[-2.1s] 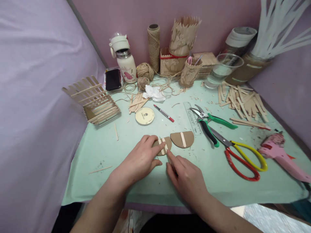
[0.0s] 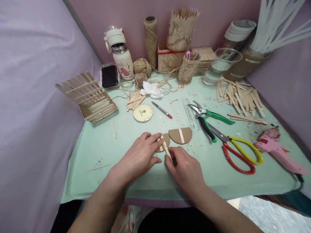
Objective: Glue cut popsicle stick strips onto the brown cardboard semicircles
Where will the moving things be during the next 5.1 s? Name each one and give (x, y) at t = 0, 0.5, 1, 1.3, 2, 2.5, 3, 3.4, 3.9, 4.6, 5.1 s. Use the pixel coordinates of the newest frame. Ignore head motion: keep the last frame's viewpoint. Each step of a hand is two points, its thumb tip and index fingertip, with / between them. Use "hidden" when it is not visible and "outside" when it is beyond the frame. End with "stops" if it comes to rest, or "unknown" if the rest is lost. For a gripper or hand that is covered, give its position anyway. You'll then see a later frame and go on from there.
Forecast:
wooden popsicle stick: (167, 150) (167, 150) (171, 152) (179, 157) (184, 166) (187, 163) (176, 138) (156, 134) (165, 134) (161, 134) (163, 136)
green and black pruning shears: (206, 117) (206, 117) (206, 117) (206, 117) (206, 117) (206, 117) (206, 117) (207, 167) (180, 176) (179, 176) (178, 171)
left hand: (161, 157)/(167, 141) (161, 158)/(167, 141) (167, 157)/(175, 141) (176, 162)/(181, 154) (182, 167)/(185, 167) (180, 162)/(182, 163) (165, 141)/(167, 141) (155, 133)/(157, 133) (157, 137)/(160, 136) (156, 136)/(158, 135) (159, 139)/(162, 138)
right hand: (170, 154)/(168, 152) (170, 154)/(168, 152) (175, 156)/(171, 154) (187, 163)/(183, 161) (193, 170)/(185, 168) (196, 168)/(190, 158) (202, 128)/(216, 108) (207, 180)/(202, 147) (178, 202)/(170, 163) (179, 201)/(171, 163) (177, 192)/(172, 160)

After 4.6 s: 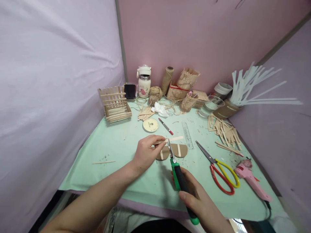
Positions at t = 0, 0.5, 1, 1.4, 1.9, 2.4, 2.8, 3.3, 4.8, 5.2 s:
wooden popsicle stick: (168, 140) (169, 143) (169, 144) (168, 144) (180, 143) (199, 145) (199, 146) (169, 144) (166, 153) (165, 153)
green and black pruning shears: (178, 175) (177, 173) (177, 172) (177, 172) (191, 171) (212, 166) (221, 160) (205, 171) (207, 172) (207, 172)
left hand: (164, 142)/(166, 142) (166, 144)/(168, 144) (166, 146)/(169, 145) (166, 146)/(169, 146) (181, 143)/(180, 147) (201, 144)/(201, 148) (203, 145)/(202, 149) (171, 142)/(168, 144) (164, 160)/(166, 142) (165, 160)/(168, 144)
right hand: (178, 189)/(171, 167) (175, 186)/(172, 165) (175, 184)/(172, 165) (174, 186)/(171, 166) (191, 185)/(184, 169) (208, 178)/(206, 171) (214, 167)/(211, 161) (203, 183)/(198, 169) (167, 159)/(168, 147) (168, 158)/(165, 142)

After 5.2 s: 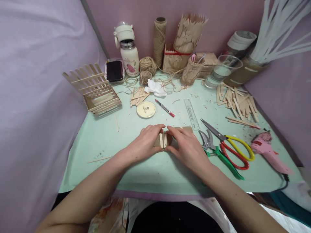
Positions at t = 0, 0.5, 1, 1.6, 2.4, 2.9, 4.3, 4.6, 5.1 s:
wooden popsicle stick: (165, 140) (165, 140) (165, 140) (165, 140) (165, 141) (165, 141) (169, 162) (169, 151) (167, 126)
green and black pruning shears: (216, 154) (216, 154) (216, 154) (216, 154) (216, 154) (216, 154) (216, 154) (216, 154) (209, 157)
left hand: (166, 148)/(168, 130) (164, 147)/(167, 131) (164, 148)/(166, 129) (164, 145)/(167, 145) (164, 145)/(165, 143) (164, 146)/(167, 145) (170, 157)/(168, 157) (173, 150)/(169, 149) (171, 127)/(166, 126)
right hand: (169, 145)/(164, 128) (169, 145)/(165, 126) (169, 145)/(164, 126) (168, 146)/(165, 126) (168, 146)/(164, 128) (169, 147)/(164, 129) (176, 167)/(160, 148) (193, 164)/(207, 139) (201, 166)/(217, 146)

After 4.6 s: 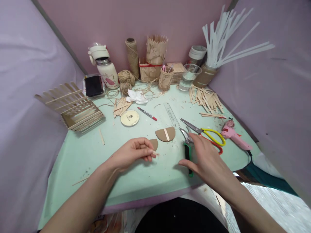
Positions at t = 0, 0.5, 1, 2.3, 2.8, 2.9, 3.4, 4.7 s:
wooden popsicle stick: (154, 153) (148, 131) (157, 126) (154, 124) (162, 135) (162, 135) (162, 136) (164, 136)
green and black pruning shears: (190, 149) (192, 151) (201, 153) (184, 145) (177, 155) (176, 155) (176, 156) (183, 160)
left hand: (156, 151)/(153, 151) (152, 131)/(148, 130) (163, 128)/(161, 133) (158, 127)/(157, 130) (166, 135)/(164, 137) (167, 135)/(165, 138) (165, 138)/(166, 138) (168, 137)/(170, 139)
right hand: (178, 160)/(185, 136) (187, 161)/(196, 140) (195, 161)/(195, 137) (179, 159)/(173, 140) (172, 162)/(167, 145) (172, 162)/(167, 146) (172, 163)/(167, 148) (182, 169)/(176, 162)

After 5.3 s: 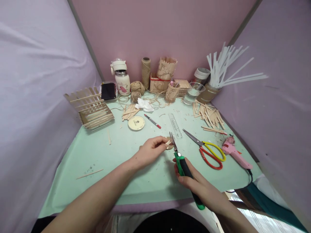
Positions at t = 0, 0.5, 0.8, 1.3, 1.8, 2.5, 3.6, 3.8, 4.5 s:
wooden popsicle stick: (168, 143) (168, 143) (168, 142) (169, 144) (168, 144) (169, 147) (170, 145) (170, 144) (162, 139)
green and black pruning shears: (183, 167) (183, 167) (186, 168) (186, 170) (185, 170) (191, 173) (195, 168) (191, 169) (191, 155)
left hand: (172, 145)/(173, 147) (172, 144)/(174, 148) (172, 142)/(173, 147) (172, 144)/(173, 148) (172, 144)/(174, 149) (171, 148)/(174, 150) (173, 144)/(173, 148) (173, 143)/(173, 147) (163, 138)/(160, 138)
right hand: (180, 175)/(177, 171) (180, 175)/(177, 171) (184, 177)/(177, 171) (186, 180)/(180, 176) (183, 179)/(178, 174) (190, 184)/(182, 167) (190, 177)/(185, 164) (188, 178)/(182, 161) (185, 157)/(197, 144)

